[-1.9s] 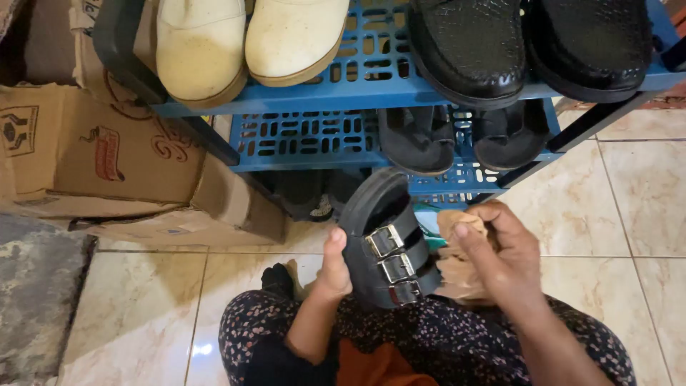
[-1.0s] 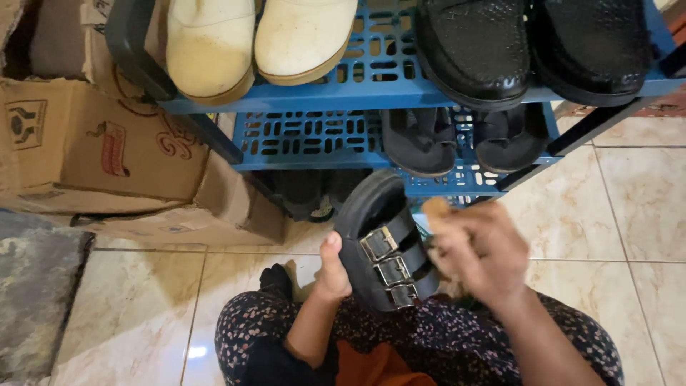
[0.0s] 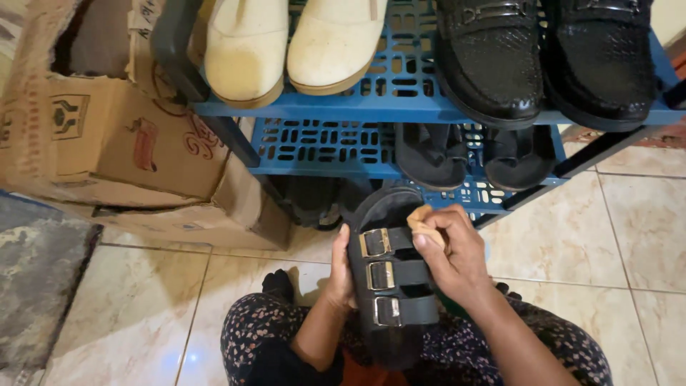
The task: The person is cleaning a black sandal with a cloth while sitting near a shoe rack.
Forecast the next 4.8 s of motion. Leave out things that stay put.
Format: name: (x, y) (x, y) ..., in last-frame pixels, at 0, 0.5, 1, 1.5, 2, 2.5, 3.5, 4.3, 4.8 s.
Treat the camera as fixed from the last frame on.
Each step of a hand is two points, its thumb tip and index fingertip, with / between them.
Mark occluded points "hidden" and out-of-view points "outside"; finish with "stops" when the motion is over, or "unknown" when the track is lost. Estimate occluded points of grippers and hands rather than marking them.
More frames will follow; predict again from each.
black sandal with three buckles: (392, 274) (374, 225) (370, 228) (390, 245) (370, 229) (361, 218) (367, 223) (362, 221) (372, 218)
tan cloth: (427, 227) (440, 258) (412, 218) (436, 229) (448, 221) (371, 234) (372, 241) (432, 283) (425, 285)
left hand: (342, 224)/(388, 227) (334, 200)/(359, 179) (335, 209)/(360, 190) (345, 205)/(392, 206) (308, 195)/(359, 183) (345, 200)/(347, 186) (359, 203)/(347, 193) (292, 199)/(336, 178) (318, 197)/(367, 186)
right hand: (419, 235)/(426, 226) (465, 213)/(470, 213) (418, 215)/(414, 215) (429, 232)/(431, 224) (469, 189)/(452, 189) (365, 245)/(371, 240) (377, 243)/(373, 233) (450, 268)/(451, 259) (398, 267)/(401, 271)

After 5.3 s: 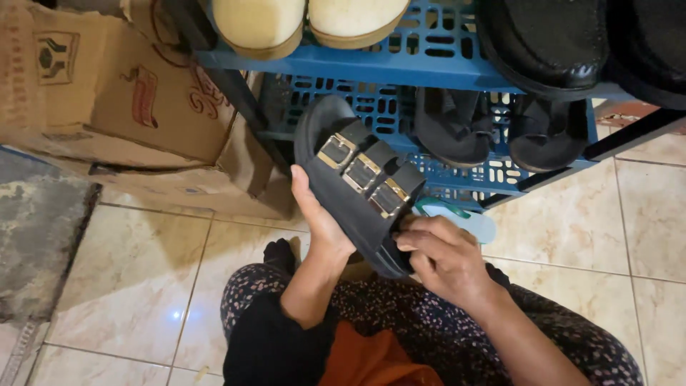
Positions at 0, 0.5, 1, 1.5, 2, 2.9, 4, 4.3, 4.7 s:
black sandal with three buckles: (360, 187) (351, 194) (362, 193) (313, 186) (378, 174) (391, 231) (373, 221) (370, 220) (364, 207)
tan cloth: (433, 269) (426, 268) (434, 233) (410, 240) (397, 214) (445, 191) (429, 197) (432, 228) (455, 210)
left hand: (292, 169)/(342, 145) (274, 183)/(313, 154) (309, 188)/(346, 159) (249, 191)/(289, 158) (375, 207)/(363, 180) (330, 208)/(382, 194) (305, 190)/(351, 172) (302, 184)/(353, 172) (299, 190)/(355, 166)
right hand: (416, 245)/(403, 239) (428, 268)/(427, 256) (409, 266)/(423, 232) (404, 260)/(415, 235) (404, 227)/(409, 215) (453, 188)/(445, 178) (432, 222)/(431, 197) (423, 242)/(418, 202) (463, 220)/(468, 189)

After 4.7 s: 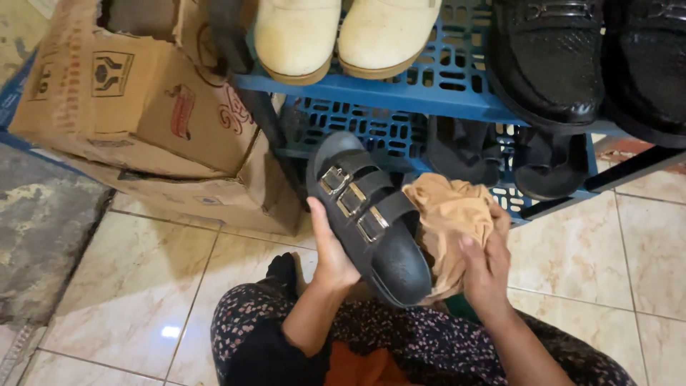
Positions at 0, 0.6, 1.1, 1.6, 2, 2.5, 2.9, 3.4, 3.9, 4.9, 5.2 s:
black sandal with three buckles: (368, 219) (346, 207) (366, 208) (368, 210) (345, 212) (405, 275) (408, 244) (421, 250) (417, 253) (422, 247) (412, 258)
tan cloth: (452, 225) (484, 259) (407, 269) (406, 291) (443, 258) (453, 215) (497, 222) (467, 239) (459, 247) (471, 247) (465, 249)
left hand: (307, 200)/(360, 181) (284, 195)/(332, 169) (314, 211)/(357, 187) (312, 228)/(355, 190) (291, 188)/(339, 172) (396, 232)/(415, 240) (422, 263)/(391, 200) (436, 285)/(404, 214) (433, 286)/(401, 215) (423, 247)/(408, 203) (405, 229)/(395, 207)
right hand: (459, 235)/(464, 206) (534, 247)/(531, 200) (399, 262)/(394, 245) (386, 285)/(395, 271) (459, 250)/(461, 228) (452, 244)/(441, 230) (508, 226)/(516, 213) (471, 240)/(471, 217) (440, 245)/(454, 227) (452, 241)/(485, 201) (473, 243)/(477, 212)

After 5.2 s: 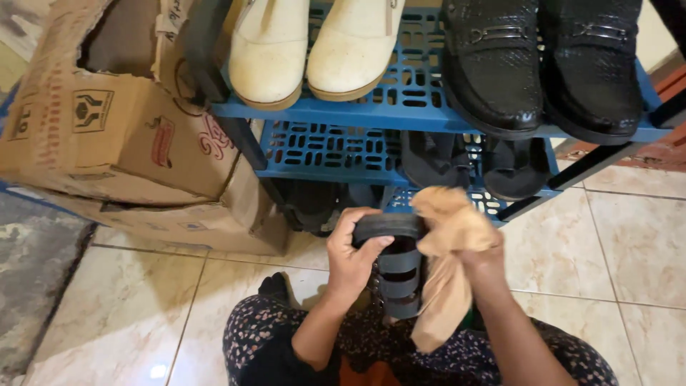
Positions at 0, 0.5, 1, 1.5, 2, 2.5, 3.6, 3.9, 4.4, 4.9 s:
black sandal with three buckles: (396, 263) (370, 259) (381, 249) (338, 224) (367, 190) (338, 213) (314, 181) (294, 185) (325, 205) (369, 207)
tan cloth: (448, 252) (409, 260) (448, 256) (418, 248) (472, 227) (426, 271) (401, 269) (404, 274) (415, 275) (428, 285)
left hand: (388, 236)/(376, 216) (362, 222)/(353, 206) (363, 210)/(358, 190) (275, 179)/(297, 166) (325, 203)/(355, 175) (357, 242)/(357, 234) (337, 204)/(344, 190) (309, 184)/(307, 153) (335, 213)/(352, 182) (367, 221)/(385, 200)
right hand: (454, 246)/(456, 216) (402, 276)/(410, 254) (443, 279)/(467, 239) (407, 278)/(438, 224) (456, 243)/(506, 210) (429, 281)/(451, 247) (393, 285)/(405, 271) (399, 263)/(395, 246) (395, 252)/(379, 230) (404, 286)/(393, 232)

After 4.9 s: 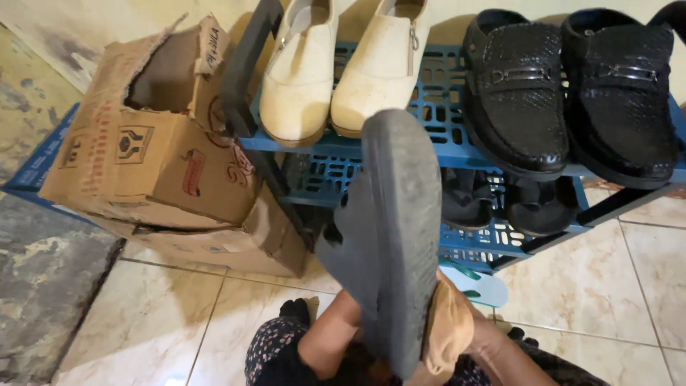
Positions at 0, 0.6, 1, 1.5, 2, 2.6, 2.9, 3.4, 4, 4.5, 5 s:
black sandal with three buckles: (388, 240) (441, 225) (372, 258) (386, 253) (417, 268) (386, 240) (399, 256) (403, 266) (418, 269) (389, 241) (391, 247)
tan cloth: (448, 324) (447, 326) (448, 302) (442, 268) (449, 256) (406, 282) (435, 276) (467, 259) (457, 264) (409, 282) (427, 276)
left hand: (386, 255)/(404, 233) (413, 259)/(428, 245) (337, 259)/(351, 195) (383, 243)/(374, 215) (452, 306)/(413, 234) (379, 243)/(378, 223) (406, 259)/(398, 248) (392, 245)/(397, 241) (444, 282)/(424, 255) (376, 238)/(378, 227) (391, 244)/(394, 232)
right hand: (423, 325)/(412, 266) (447, 313)/(439, 253) (448, 296)/(441, 253) (448, 272)/(450, 246) (422, 270)/(454, 232) (385, 291)/(407, 286) (421, 268)/(433, 242) (464, 239)/(471, 219) (445, 251)/(454, 223) (403, 289)/(409, 288) (420, 293)/(431, 277)

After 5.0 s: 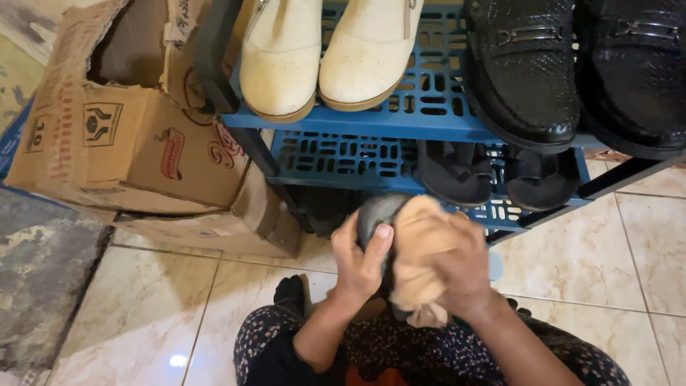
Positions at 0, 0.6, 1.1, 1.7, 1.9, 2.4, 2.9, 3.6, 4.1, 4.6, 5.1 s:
black sandal with three buckles: (384, 227) (363, 221) (314, 216) (338, 219) (367, 229) (390, 236) (397, 248) (386, 227) (394, 235) (394, 233) (390, 261)
tan cloth: (422, 255) (397, 245) (404, 288) (400, 282) (421, 273) (427, 270) (430, 266) (430, 273) (423, 286) (426, 279) (436, 279)
left hand: (384, 224)/(387, 211) (338, 209)/(349, 195) (244, 206)/(257, 192) (277, 201)/(295, 184) (325, 206)/(332, 197) (378, 222)/(372, 216) (375, 235)/(381, 201) (399, 244)/(409, 224) (402, 253)/(397, 254) (400, 253)/(395, 256) (345, 259)/(372, 250)
right hand: (415, 272)/(426, 257) (395, 273)/(399, 250) (421, 316)/(397, 295) (398, 314)/(390, 307) (409, 283)/(421, 275) (429, 272)/(432, 253) (422, 264)/(432, 246) (403, 290)/(422, 288) (396, 313)/(413, 296) (404, 304)/(422, 289) (417, 301)/(435, 227)

